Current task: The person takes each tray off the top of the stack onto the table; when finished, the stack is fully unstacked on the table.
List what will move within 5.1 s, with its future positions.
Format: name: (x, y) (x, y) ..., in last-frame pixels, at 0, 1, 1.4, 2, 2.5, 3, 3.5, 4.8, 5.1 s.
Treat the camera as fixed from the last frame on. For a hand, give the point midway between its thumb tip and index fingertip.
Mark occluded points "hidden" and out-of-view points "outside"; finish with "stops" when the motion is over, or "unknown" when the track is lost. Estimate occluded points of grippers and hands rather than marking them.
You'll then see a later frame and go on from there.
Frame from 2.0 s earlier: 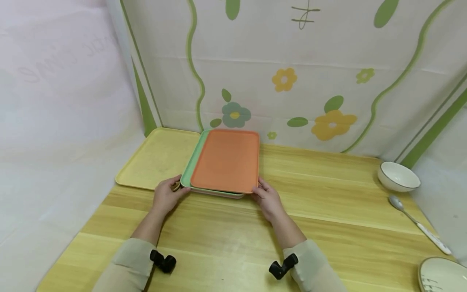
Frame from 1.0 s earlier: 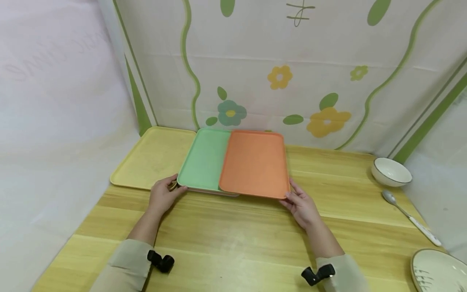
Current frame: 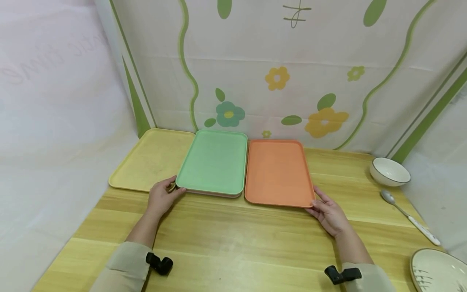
green tray: (215, 161) (215, 161) (215, 161) (215, 161) (215, 161) (215, 161) (215, 159) (260, 153) (289, 154)
right hand: (314, 194) (308, 195) (306, 197) (305, 188) (262, 178) (242, 180) (240, 177) (294, 175) (326, 180)

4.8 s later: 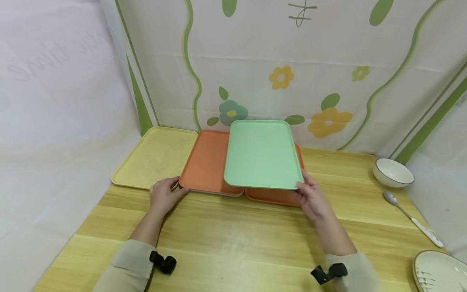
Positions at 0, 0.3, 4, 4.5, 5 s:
green tray: (263, 152) (292, 154) (339, 179) stops
right hand: (297, 175) (329, 180) (382, 188) (344, 176) (289, 176)

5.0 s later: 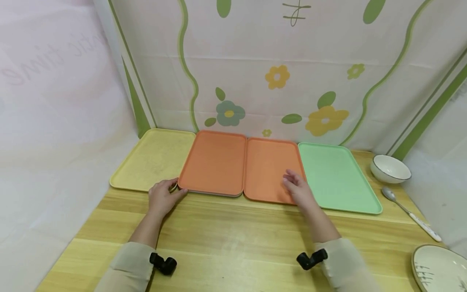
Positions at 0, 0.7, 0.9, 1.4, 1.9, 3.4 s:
right hand: (287, 175) (243, 186) (241, 187) (241, 186) (243, 180) unknown

